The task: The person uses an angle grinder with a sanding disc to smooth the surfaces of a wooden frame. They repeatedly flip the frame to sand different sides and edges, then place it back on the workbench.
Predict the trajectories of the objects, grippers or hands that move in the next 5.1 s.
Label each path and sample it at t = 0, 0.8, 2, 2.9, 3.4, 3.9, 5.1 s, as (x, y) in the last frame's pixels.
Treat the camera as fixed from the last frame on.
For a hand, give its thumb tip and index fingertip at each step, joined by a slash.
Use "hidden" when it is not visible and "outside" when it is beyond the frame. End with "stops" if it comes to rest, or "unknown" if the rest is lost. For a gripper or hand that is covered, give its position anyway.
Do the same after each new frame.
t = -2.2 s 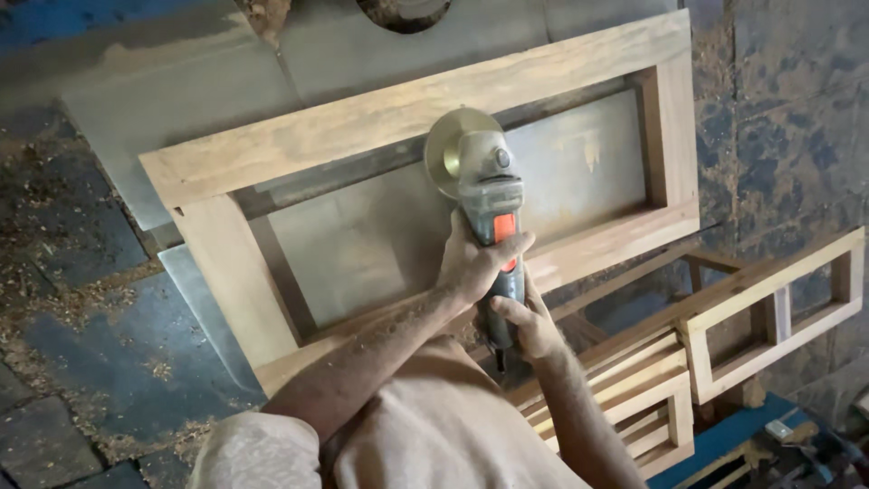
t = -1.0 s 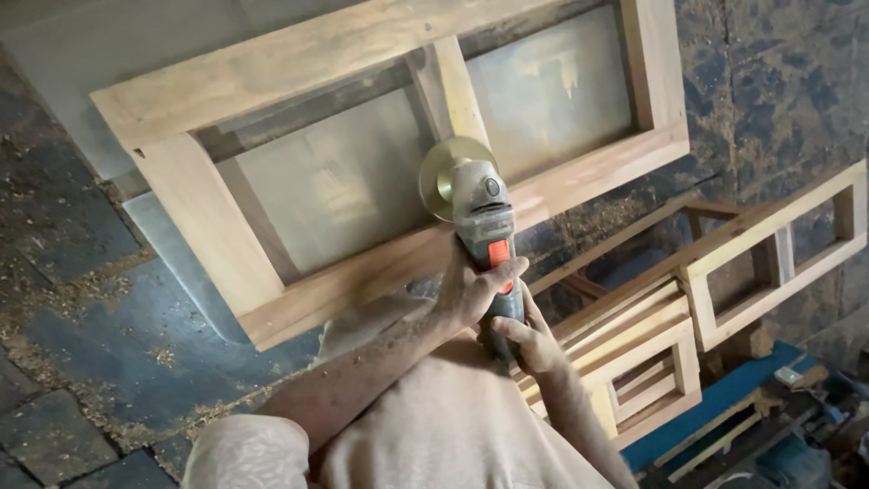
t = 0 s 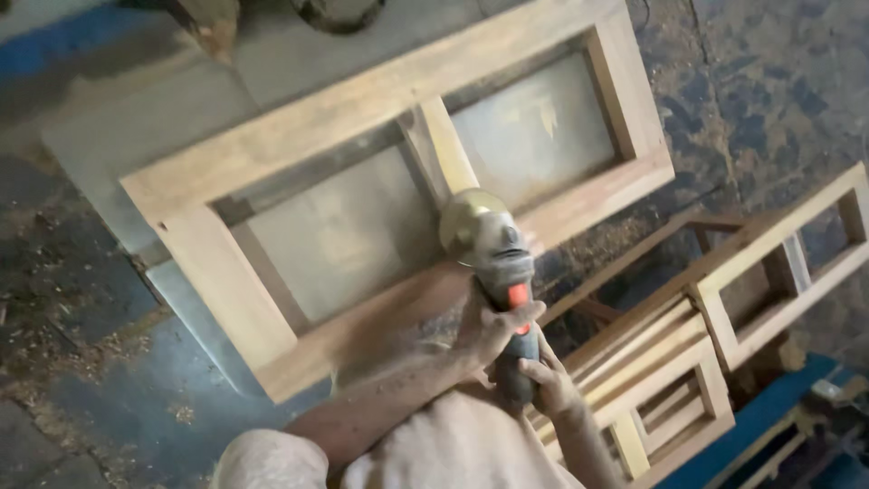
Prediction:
angle grinder with sanding disc: (504, 281) (473, 162) (507, 237) (519, 275) (467, 135) (467, 176) (523, 295)
left hand: (539, 306)/(503, 274) (509, 166)/(481, 150) (549, 250)/(516, 225) (561, 297)/(531, 265) (512, 168)/(470, 139) (512, 210)/(463, 177) (570, 351)/(532, 296)
right hand: (522, 360)/(512, 316) (506, 244)/(495, 207) (545, 318)/(532, 271) (541, 352)/(532, 308) (495, 217)/(482, 195) (490, 256)/(476, 236) (541, 376)/(528, 343)

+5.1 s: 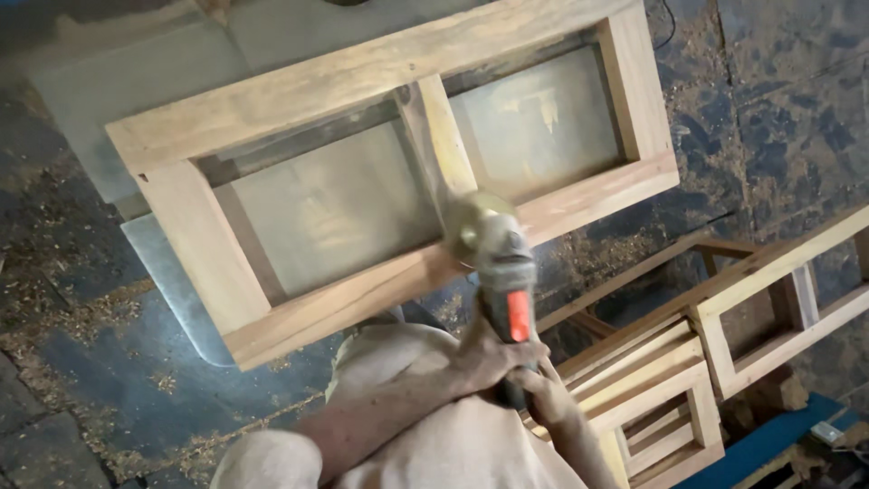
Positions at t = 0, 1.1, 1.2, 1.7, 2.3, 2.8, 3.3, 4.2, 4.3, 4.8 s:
angle grinder with sanding disc: (505, 289) (471, 131) (479, 144) (486, 192) (507, 258) (536, 318) (478, 153) (454, 220) (459, 233) (497, 303)
left hand: (544, 348)/(512, 289) (510, 160)/(463, 119) (519, 171)/(471, 126) (531, 227)/(491, 186) (549, 300)/(506, 244) (564, 374)/(519, 297) (515, 191)/(469, 132) (492, 260)/(440, 203) (498, 275)/(447, 215) (535, 354)/(495, 297)
right hand: (516, 376)/(508, 342) (496, 217)/(486, 195) (503, 232)/(491, 210) (514, 274)/(503, 240) (530, 337)/(519, 296) (538, 401)/(527, 360) (493, 238)/(480, 222) (475, 301)/(471, 266) (481, 314)/(476, 278) (514, 384)/(509, 343)

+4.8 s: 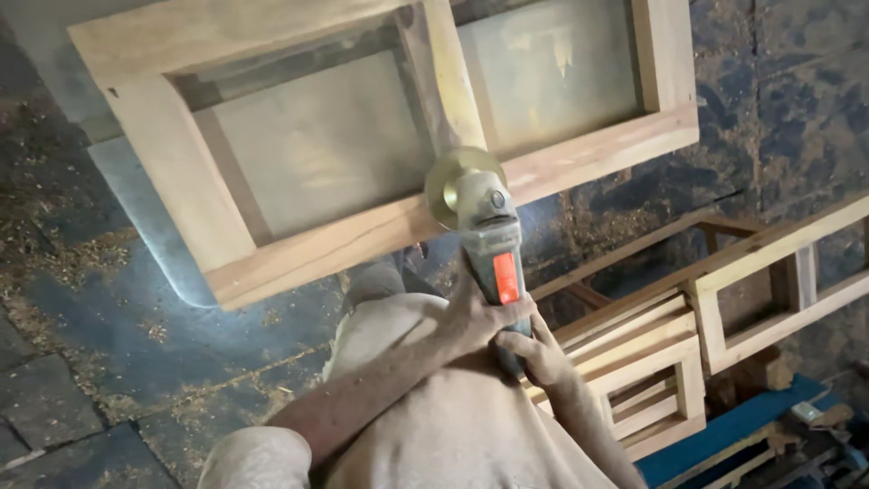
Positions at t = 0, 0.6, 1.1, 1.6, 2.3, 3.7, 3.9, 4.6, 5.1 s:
angle grinder with sanding disc: (492, 254) (501, 234) (460, 41) (488, 99) (505, 162) (653, 381) (655, 393) (663, 386) (671, 386)
wooden frame with two openings: (448, 82) (448, 82) (448, 82) (448, 82) (448, 82) (445, 91) (451, 85) (365, 79) (366, 80)
left hand: (528, 305)/(490, 246) (542, 282)/(498, 215) (513, 71)/(461, 24) (534, 135)/(484, 71) (550, 203)/(500, 140) (386, 232)/(389, 188) (381, 246)/(391, 192) (291, 213)/(321, 95) (280, 212)/(309, 83)
right hand: (504, 338)/(502, 297) (515, 320)/(508, 286) (493, 140)/(485, 114) (516, 193)/(500, 173) (529, 251)/(515, 220) (615, 439)/(607, 397) (617, 446)/(610, 406) (623, 438)/(617, 400) (631, 440)/(623, 400)

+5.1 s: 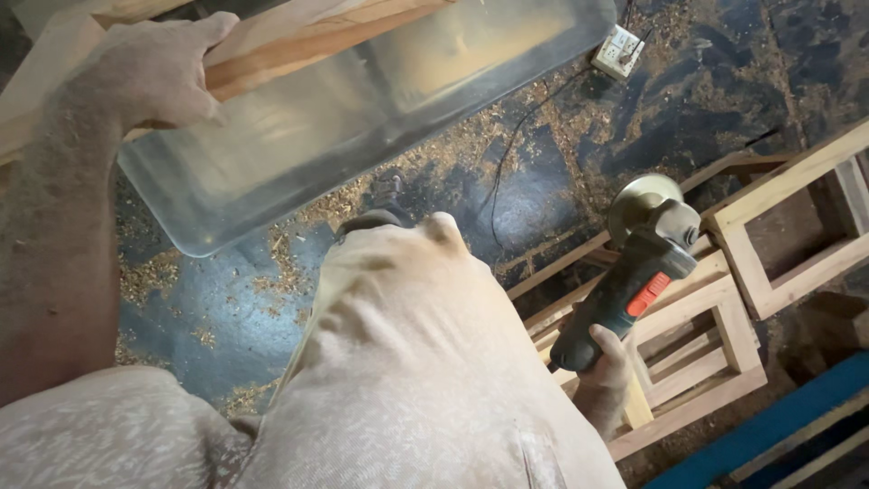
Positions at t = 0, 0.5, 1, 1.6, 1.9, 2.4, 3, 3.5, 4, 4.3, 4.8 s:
angle grinder with sanding disc: (633, 273) (630, 267) (629, 248) (586, 233) (487, 166) (383, 53) (399, 54) (412, 73) (419, 95) (429, 113) (448, 162)
wooden frame with two openings: (292, 30) outside outside (377, 49) stops
left hand: (208, 122)/(213, 11) (207, 129)/(214, 23) (203, 125)/(209, 23) (339, 193)/(333, 141) (431, 205)/(413, 170) (406, 52)/(383, 41) (411, 41)/(391, 31) (421, 60)/(409, 54) (434, 88)/(425, 79) (443, 113)/(429, 99) (463, 169)/(451, 144)
right hand: (597, 332)/(591, 300) (595, 322)/(600, 286) (595, 303)/(594, 269) (560, 301)/(561, 263) (487, 237)/(486, 195) (409, 124)/(412, 103) (430, 121)/(440, 102) (438, 139)/(450, 119) (445, 162)/(454, 138) (451, 180)/(461, 155) (467, 230)/(477, 202)

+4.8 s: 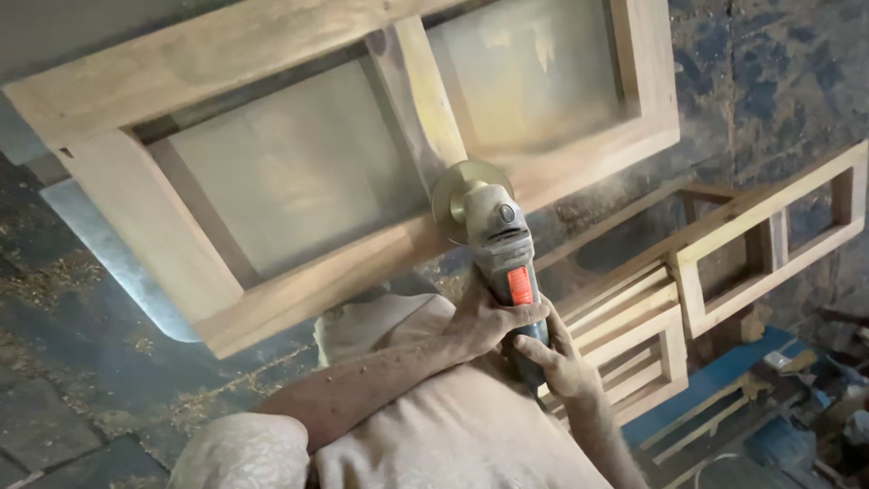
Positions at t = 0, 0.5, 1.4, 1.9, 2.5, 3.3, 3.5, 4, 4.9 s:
angle grinder with sanding disc: (504, 266) (511, 293) (469, 129) (483, 178) (502, 253) (459, 126) (439, 109) (435, 162) (466, 233)
left hand: (542, 308)/(515, 255) (546, 342)/(524, 298) (512, 159)/(480, 121) (525, 210)/(489, 161) (538, 297)/(509, 244) (494, 164)/(463, 115) (482, 146)/(448, 99) (474, 194)/(442, 158) (506, 274)/(477, 225)
right hand: (518, 340)/(520, 296) (521, 371)/(522, 331) (495, 222)/(493, 178) (506, 266)/(505, 219) (517, 335)/(515, 289) (476, 221)/(479, 188) (461, 205)/(463, 174) (459, 250)/(461, 215) (482, 315)/(484, 281)

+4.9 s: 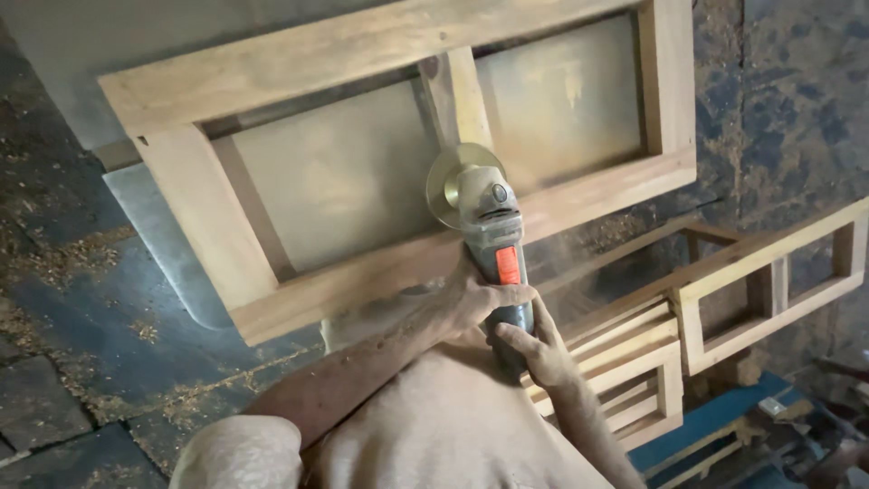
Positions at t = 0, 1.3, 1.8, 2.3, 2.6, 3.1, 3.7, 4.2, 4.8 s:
angle grinder with sanding disc: (493, 249) (484, 143) (480, 173) (480, 211) (486, 243) (509, 305) (485, 190) (500, 141) (518, 235)
left hand: (530, 289)/(503, 242) (524, 175)/(486, 132) (518, 206)/(481, 169) (519, 250)/(487, 202) (525, 285)/(505, 240) (542, 354)/(511, 293) (520, 229)/(484, 182) (538, 174)/(507, 125) (555, 276)/(526, 226)
right hand: (501, 327)/(504, 295) (499, 232)/(500, 198) (498, 258)/(498, 224) (499, 295)/(498, 263) (501, 325)/(500, 290) (516, 383)/(521, 346) (499, 277)/(499, 245) (513, 230)/(512, 203) (525, 316)/(524, 285)

